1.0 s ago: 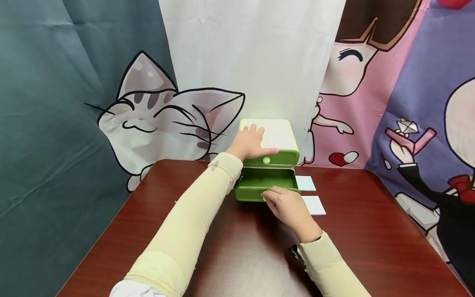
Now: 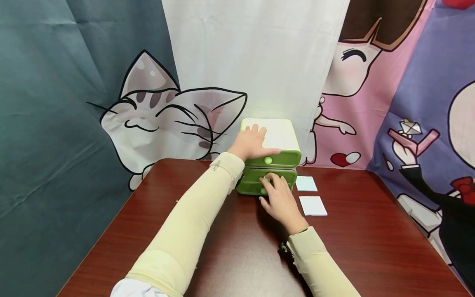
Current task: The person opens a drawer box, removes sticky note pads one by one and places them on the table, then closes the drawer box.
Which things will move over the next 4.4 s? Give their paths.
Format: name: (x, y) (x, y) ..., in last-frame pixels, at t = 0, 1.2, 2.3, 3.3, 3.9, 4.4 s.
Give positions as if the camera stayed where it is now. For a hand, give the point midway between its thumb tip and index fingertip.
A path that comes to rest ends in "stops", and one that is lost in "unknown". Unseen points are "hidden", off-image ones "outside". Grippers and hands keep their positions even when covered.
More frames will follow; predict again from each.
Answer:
green plastic drawer with round knob: (258, 189) (258, 189) (261, 188) (262, 193) (262, 197) (262, 197)
right hand: (260, 189) (258, 188) (263, 191) (266, 200) stops

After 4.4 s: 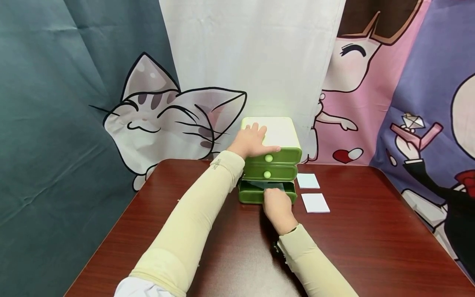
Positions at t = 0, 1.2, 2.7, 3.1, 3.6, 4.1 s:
green plastic drawer with round knob: (263, 196) (262, 198) (264, 209) (268, 211) stops
light blue sticky note pad: (275, 186) (275, 186) (275, 186) (275, 186) (274, 202) (273, 200)
right hand: (269, 201) (266, 202) (268, 218) (278, 196) (280, 200) (277, 201)

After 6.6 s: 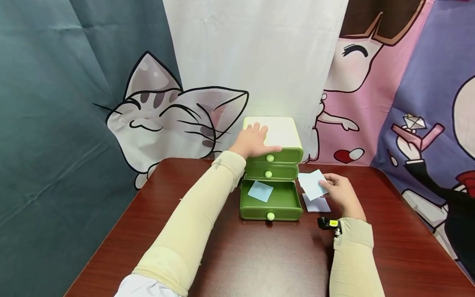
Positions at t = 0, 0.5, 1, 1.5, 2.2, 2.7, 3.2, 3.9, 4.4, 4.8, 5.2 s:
light blue sticky note pad: (315, 185) (337, 190) (347, 198) stops
right hand: (320, 180) (346, 189) (359, 196) (358, 198) (354, 198) (353, 198) (356, 192) (295, 181) (265, 200) (263, 201) (267, 203)

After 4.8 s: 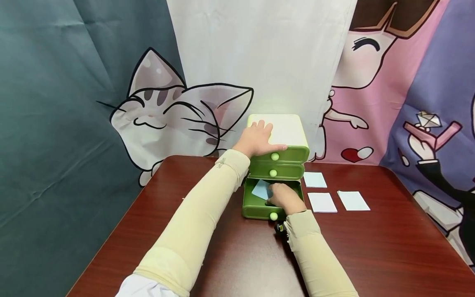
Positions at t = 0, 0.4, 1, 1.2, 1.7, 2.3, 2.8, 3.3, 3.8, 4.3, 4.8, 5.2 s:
light blue sticky note pad: (262, 190) (263, 191) (264, 187) (266, 186) (270, 190) (289, 178) (333, 162) (347, 172) (343, 179) stops
right hand: (267, 200) (271, 203) (272, 198) (275, 195) (282, 191) (302, 177) (346, 167) (361, 176) (356, 179) (354, 180) (335, 180) (333, 185)

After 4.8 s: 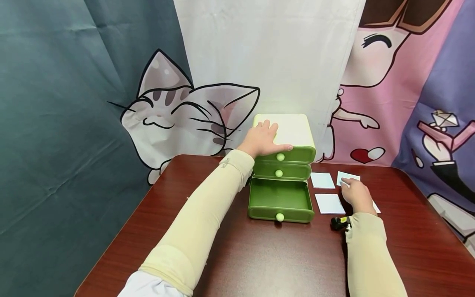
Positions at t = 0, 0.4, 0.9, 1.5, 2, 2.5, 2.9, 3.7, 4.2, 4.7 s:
right hand: (344, 182) (341, 186) (344, 188) (342, 188) (342, 187) (344, 187) (348, 188) (341, 187) (347, 173) (317, 163)

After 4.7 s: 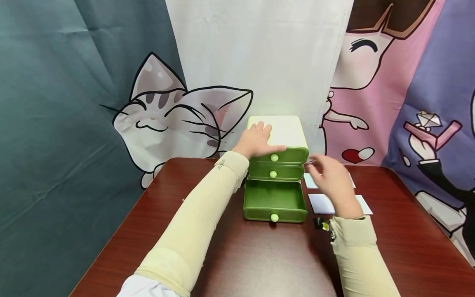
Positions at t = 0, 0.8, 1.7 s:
green plastic drawer with round knob: (275, 211) (271, 210) (270, 193)
right hand: (309, 163) (275, 228) (270, 204)

